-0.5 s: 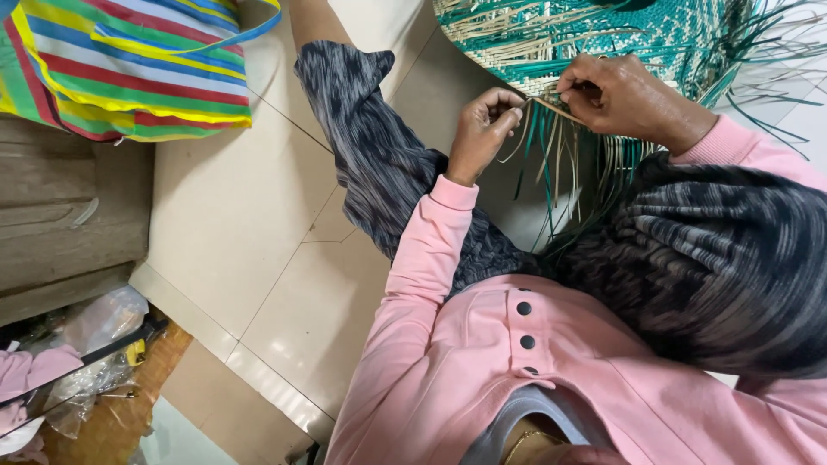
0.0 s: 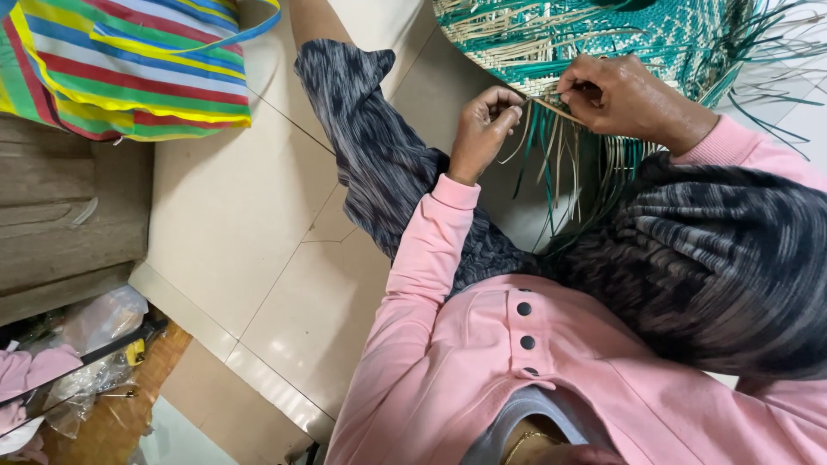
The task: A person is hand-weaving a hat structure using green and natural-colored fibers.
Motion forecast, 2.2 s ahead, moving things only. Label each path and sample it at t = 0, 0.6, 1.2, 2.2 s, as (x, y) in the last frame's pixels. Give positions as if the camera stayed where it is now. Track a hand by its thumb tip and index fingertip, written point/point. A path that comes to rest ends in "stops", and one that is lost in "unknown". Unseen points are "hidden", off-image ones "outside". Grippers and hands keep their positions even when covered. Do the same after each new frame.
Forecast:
green and natural woven hat: (594, 45) (596, 49) (586, 53) (580, 53)
left hand: (515, 113)/(522, 106) (532, 98)/(526, 119) (515, 85)/(515, 105) (528, 97)/(525, 91)
right hand: (569, 99)/(568, 94) (561, 106)/(563, 98) (609, 102)/(558, 96) (762, 35)/(749, 28)

